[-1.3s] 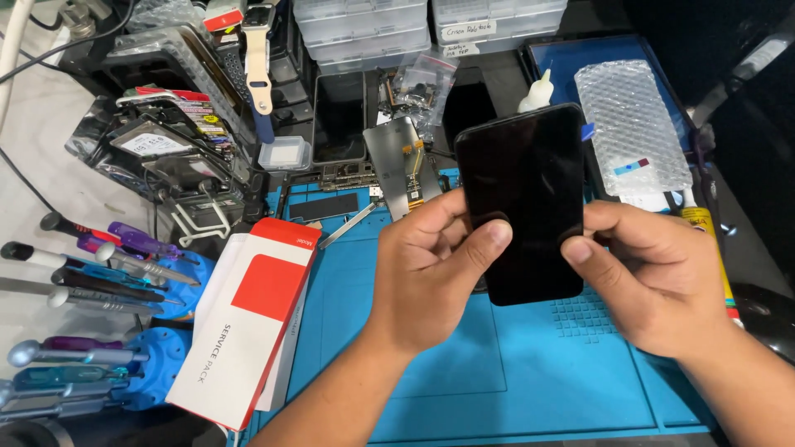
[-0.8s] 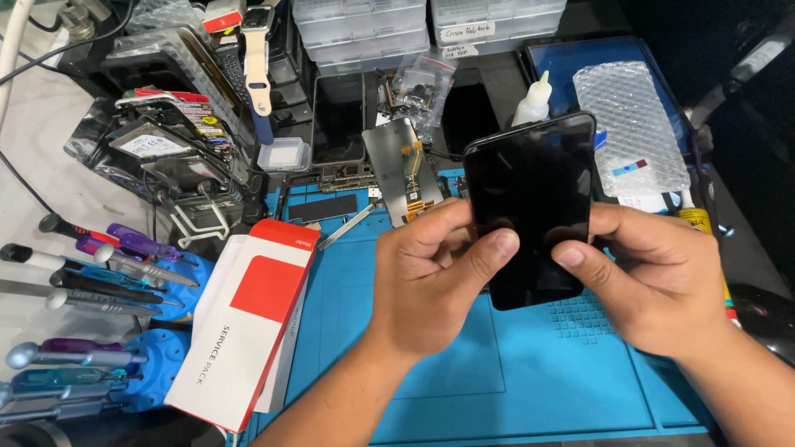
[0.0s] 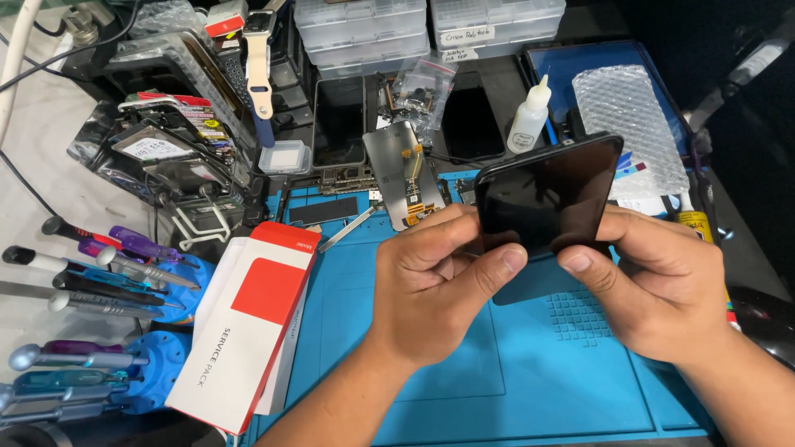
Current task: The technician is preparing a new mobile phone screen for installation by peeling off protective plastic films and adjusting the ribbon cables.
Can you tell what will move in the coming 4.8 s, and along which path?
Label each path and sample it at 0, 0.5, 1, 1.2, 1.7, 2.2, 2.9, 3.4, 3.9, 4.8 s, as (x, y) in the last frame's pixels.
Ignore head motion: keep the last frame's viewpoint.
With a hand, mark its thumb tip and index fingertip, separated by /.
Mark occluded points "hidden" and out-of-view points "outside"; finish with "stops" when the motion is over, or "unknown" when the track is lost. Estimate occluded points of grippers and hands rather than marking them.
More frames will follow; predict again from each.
black smartphone with open back and ribbon cable: (544, 201) (541, 209) (525, 223) (522, 228) (521, 228) (527, 213) (526, 212) (468, 186) (469, 181) (450, 214)
left hand: (518, 252)/(515, 244) (514, 247)/(512, 249) (503, 232)/(515, 213) (501, 230)/(512, 211) (501, 232)/(511, 213) (505, 238)/(511, 222) (508, 242)/(508, 207) (453, 201)/(451, 174) (459, 204)/(452, 165) (444, 209)/(468, 191)
right hand: (566, 256)/(569, 248) (570, 254)/(565, 248) (561, 251)/(558, 257) (555, 249)/(560, 266) (553, 253)/(552, 263) (536, 282)/(551, 259) (540, 285)/(550, 258) (586, 222)/(561, 258) (539, 253)/(553, 291) (532, 303)/(555, 276)

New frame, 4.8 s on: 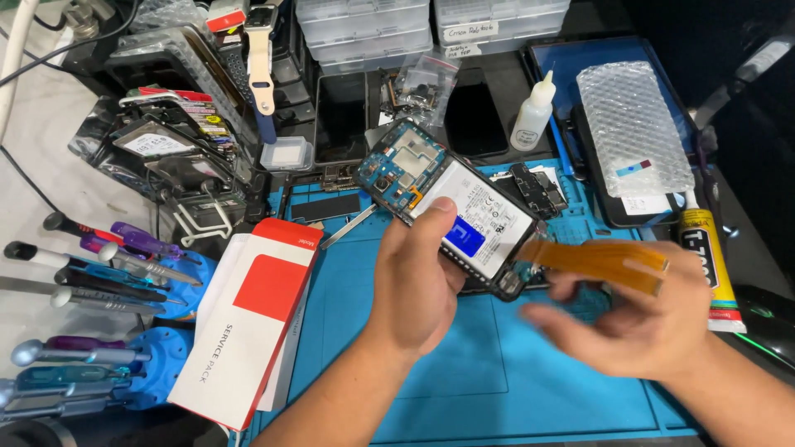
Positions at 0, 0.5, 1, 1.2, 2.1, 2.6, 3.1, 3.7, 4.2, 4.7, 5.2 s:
black smartphone with open back and ribbon cable: (452, 209) (490, 219) (479, 215) (468, 210) (462, 205) (470, 225) (458, 212) (463, 219) (479, 231) stops
left hand: (447, 203)/(471, 185) (488, 220)/(502, 185) (488, 224)/(483, 184) (475, 213)/(468, 180) (481, 215)/(467, 175) (479, 220)/(473, 193) (476, 215)/(466, 188) (470, 212)/(462, 185) (487, 225)/(489, 202) (485, 225)/(489, 197) (488, 226)/(493, 204)
right hand: (535, 298)/(558, 272) (540, 265)/(540, 273) (562, 269)/(536, 240) (539, 298)/(558, 254) (537, 263)/(543, 249) (538, 273)/(514, 266) (516, 294)/(527, 265) (542, 268)/(554, 265) (541, 313)/(550, 302) (535, 313)/(526, 271) (537, 316)/(526, 286)

